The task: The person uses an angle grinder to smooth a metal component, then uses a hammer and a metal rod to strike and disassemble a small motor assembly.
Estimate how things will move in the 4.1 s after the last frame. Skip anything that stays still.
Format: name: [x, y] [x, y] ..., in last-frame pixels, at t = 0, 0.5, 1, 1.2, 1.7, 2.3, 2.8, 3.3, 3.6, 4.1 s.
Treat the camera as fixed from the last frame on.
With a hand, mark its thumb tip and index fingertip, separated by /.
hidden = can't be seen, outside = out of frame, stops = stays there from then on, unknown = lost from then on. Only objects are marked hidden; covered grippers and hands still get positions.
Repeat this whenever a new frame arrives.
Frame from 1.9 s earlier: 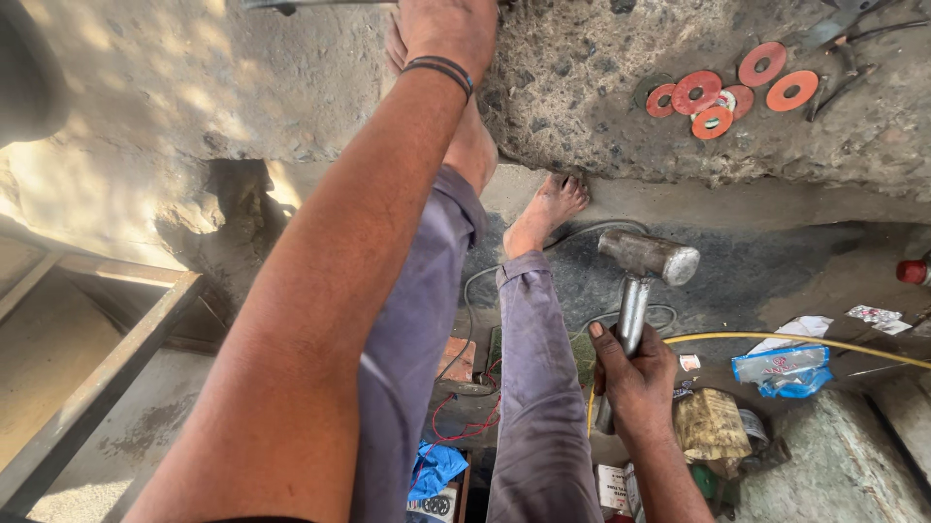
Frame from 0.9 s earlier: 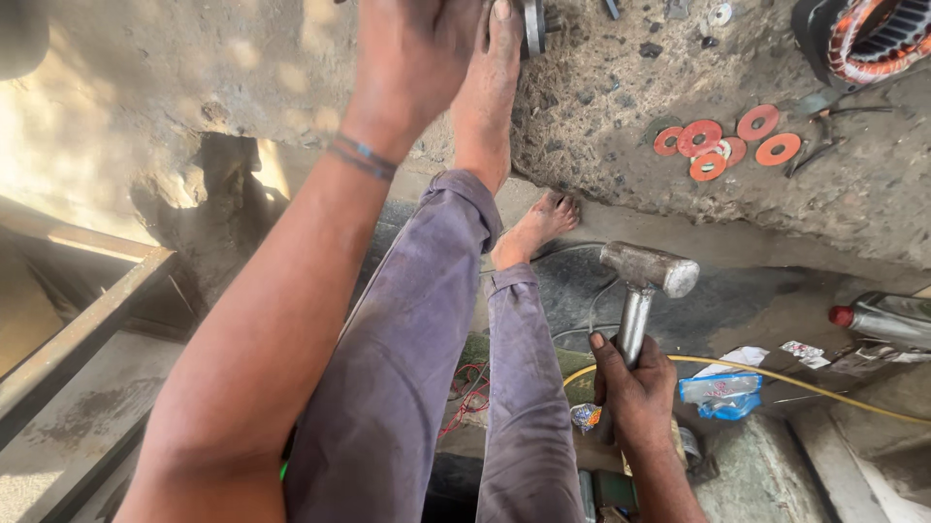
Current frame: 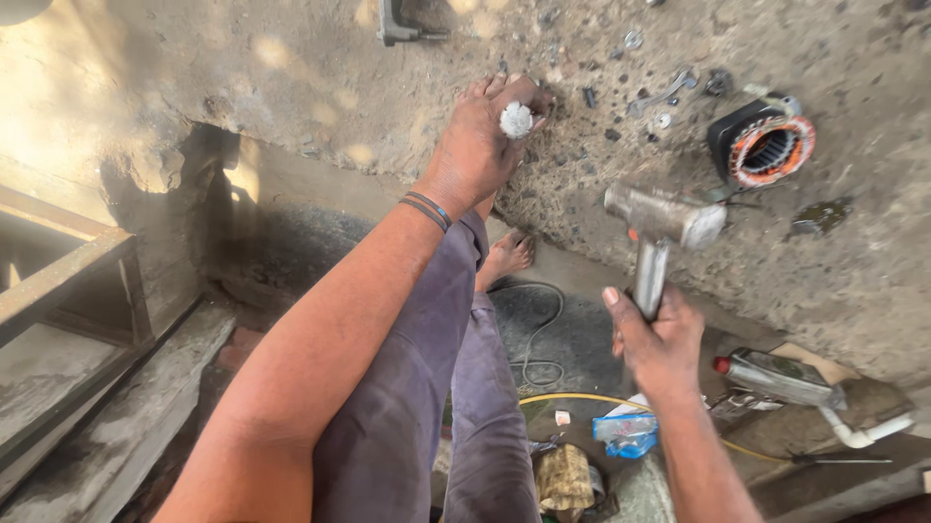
steel hammer: [655, 254] [577, 176] [734, 192] [723, 201] [726, 163] outside [656, 119] [742, 186] [722, 189] [726, 117]
metal chisel rod: [516, 121] [513, 104] [508, 85] [512, 83] [524, 74] [556, 82] [541, 106] [530, 56] [551, 55] [609, 80]
left hand: [530, 128]/[538, 103] [529, 143]/[525, 93] [533, 109]/[541, 93] [532, 101]/[545, 85] [539, 103]/[547, 88] [539, 112]/[561, 71] [529, 126]/[543, 100] [545, 87]/[544, 69] [549, 84]/[555, 53] [547, 94]/[585, 84]
right hand: [608, 294]/[623, 306] [599, 208]/[628, 180] [678, 241]/[701, 231] [671, 250]/[690, 250] [671, 221]/[697, 220] [722, 71]/[761, 109] [649, 178]/[676, 171] [670, 238]/[693, 249] [659, 243]/[678, 256] [678, 183]/[708, 187]

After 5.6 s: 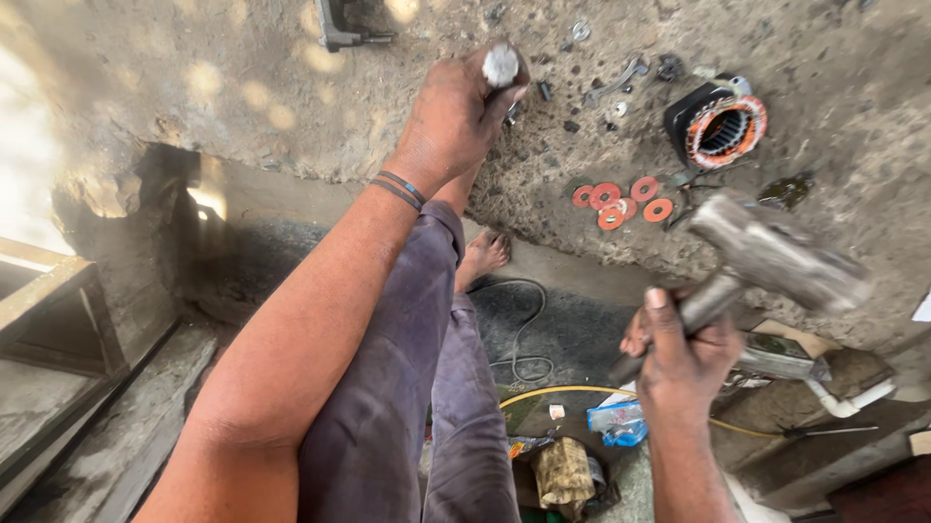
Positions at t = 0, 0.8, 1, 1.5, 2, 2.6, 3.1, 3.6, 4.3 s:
steel hammer: [735, 279] [584, 295] [591, 292] [593, 298] [591, 295] [590, 293] [600, 287] [634, 245] hidden
metal chisel rod: [500, 67] [484, 60] [485, 54] [511, 99] [478, 94] [481, 86] [501, 105] [528, 134] [545, 145]
left hand: [518, 87]/[511, 71] [502, 72]/[485, 46] [511, 67]/[498, 45] [522, 121]/[529, 94] [525, 112]/[500, 84] [524, 91]/[496, 81] [535, 98]/[513, 92] [526, 133]/[535, 109] [511, 127]/[514, 103]
right hand: [651, 294]/[662, 303] [550, 328]/[558, 342] [556, 328]/[563, 341] [558, 331]/[565, 347] [556, 329]/[563, 343] [555, 328]/[562, 342] [565, 324]/[573, 336] [587, 288]/[601, 298] [645, 263]/[668, 276]

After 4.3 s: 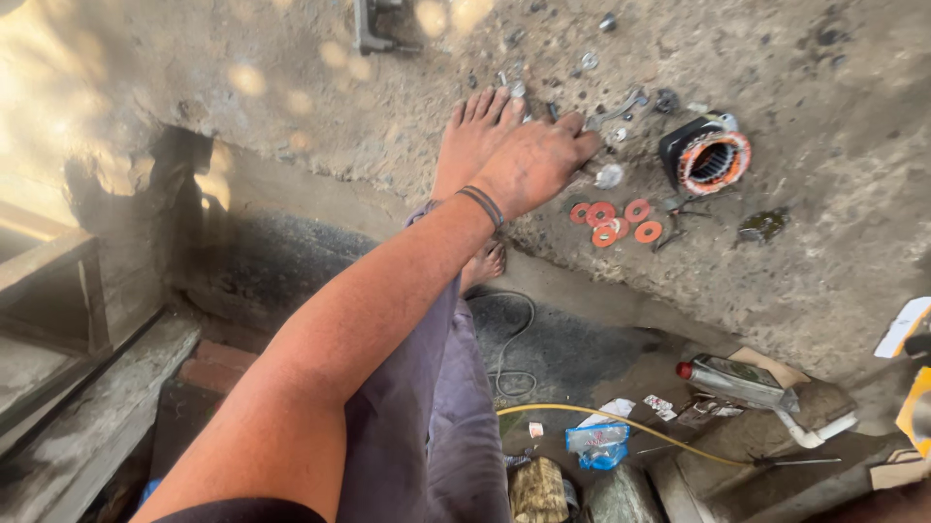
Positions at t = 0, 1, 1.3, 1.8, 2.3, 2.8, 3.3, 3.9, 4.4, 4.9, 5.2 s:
steel hammer: hidden [543, 372] [472, 387] [468, 365] [465, 346] [464, 362] [460, 370] [465, 372] [463, 372] [691, 373] [703, 366]
metal chisel rod: [594, 171] [459, 72] [437, 85] [402, 107] [523, 150] [546, 158] [540, 141] [568, 137] [572, 148] [610, 222] [619, 219]
small motor rotor with shaft: [515, 92] [579, 114] [550, 118] [536, 119] stops
left hand: [561, 151]/[565, 129] [551, 97]/[558, 98] [537, 93]/[532, 97] [506, 110]/[505, 84] [570, 143]/[554, 120] [606, 148]/[584, 157] [596, 133]/[578, 148] [623, 129]/[598, 141] [627, 147]/[596, 150] [610, 213]/[602, 207] [634, 204]/[613, 200]
right hand: [680, 290]/[699, 304] [508, 402]/[510, 414] [448, 407]/[451, 419] unknown

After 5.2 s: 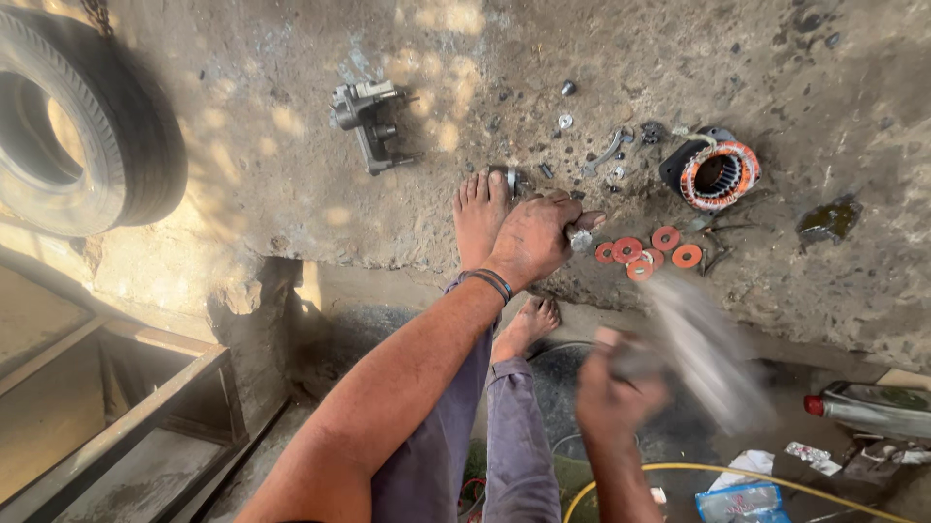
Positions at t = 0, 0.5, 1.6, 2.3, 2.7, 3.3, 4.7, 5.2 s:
steel hammer: [691, 356] [828, 394] [637, 330] [623, 349] [622, 345] [650, 305] [644, 202] [593, 260]
metal chisel rod: [577, 238] [553, 214] [509, 125] [519, 133] [523, 134] [568, 169] [564, 196] [506, 168]
left hand: [588, 222]/[573, 224] [567, 196]/[552, 205] [507, 77]/[508, 105] [576, 106]/[556, 135] [570, 110]/[553, 140] [588, 157]/[570, 166] [547, 192]/[560, 181] [560, 222]/[569, 211]
right hand: [603, 340]/[615, 351] [716, 351]/[744, 352] [601, 364]/[611, 381] [590, 381]/[596, 395] [588, 378]/[593, 386] [610, 346]/[619, 355] [602, 265]/[618, 268] [577, 291]/[598, 294]

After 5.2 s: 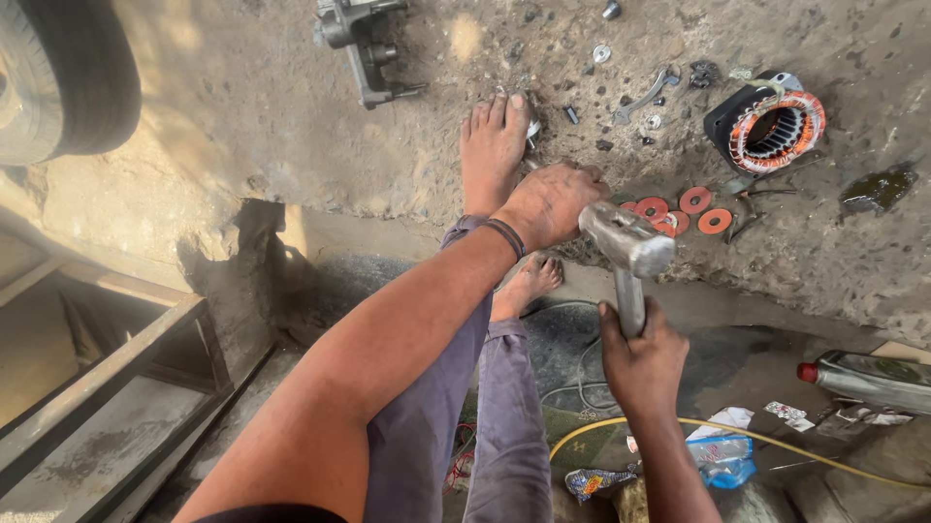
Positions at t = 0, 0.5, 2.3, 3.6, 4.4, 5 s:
steel hammer: [627, 266] [672, 338] [643, 353] [623, 267] [615, 229] [616, 227]
metal chisel rod: [542, 149] [489, 110] [507, 50] [520, 77] [520, 77] hidden
small motor rotor with shaft: [529, 131] [529, 131] [529, 131] [504, 79] [509, 88] [513, 94]
left hand: [590, 214]/[601, 201] [488, 74]/[502, 116] [527, 50]/[521, 60] [532, 108]/[494, 86] [542, 117]/[534, 83] [480, 51]/[476, 54]
right hand: [606, 301]/[627, 304] [621, 371]/[630, 390] [601, 384]/[606, 402] [583, 315]/[590, 328] [586, 261]/[588, 282] [585, 265]/[586, 284]

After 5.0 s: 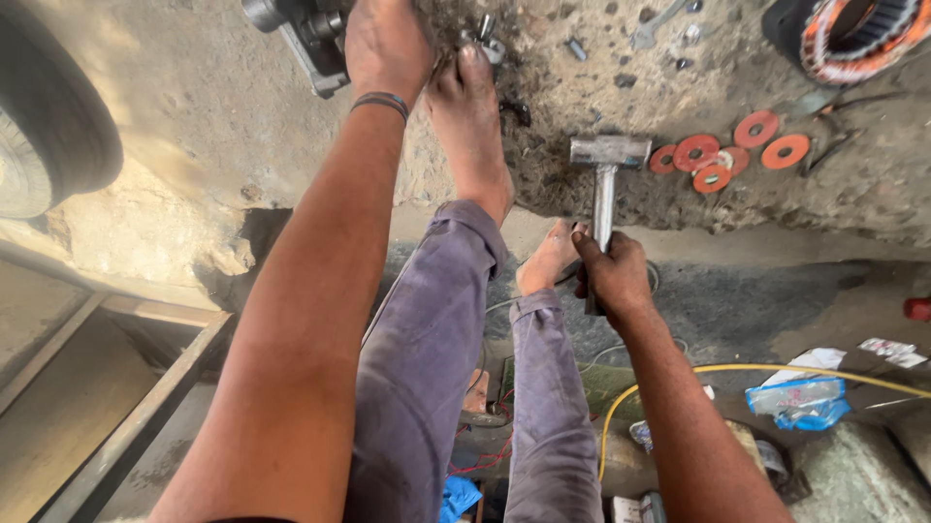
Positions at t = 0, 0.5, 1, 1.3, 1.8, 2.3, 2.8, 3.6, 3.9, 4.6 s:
steel hammer: [605, 185] [598, 186] [580, 146] [588, 148] [583, 154] [588, 161] [572, 154] [608, 162] [609, 221] [634, 306]
metal chisel rod: hidden hidden [390, 114] [391, 130] [413, 120] [449, 154] [437, 124] [389, 191] [400, 180] [399, 146]
left hand: [403, 9]/[400, 14] [419, 53]/[395, 43] [445, 161]/[432, 160] [443, 167]/[431, 158] [465, 150]/[450, 162] [478, 147]/[486, 166] [473, 140]/[469, 150] [466, 134]/[403, 67] [452, 103]/[414, 65] [446, 65]/[440, 65]
right hand: [574, 235]/[582, 256] [582, 253]/[586, 257] [567, 193]/[594, 188] [570, 201]/[593, 190] [568, 208]/[599, 194] [578, 212]/[605, 200] [586, 163]/[614, 155] [599, 193]/[609, 200] [587, 248]/[601, 256] [571, 324]/[591, 324]

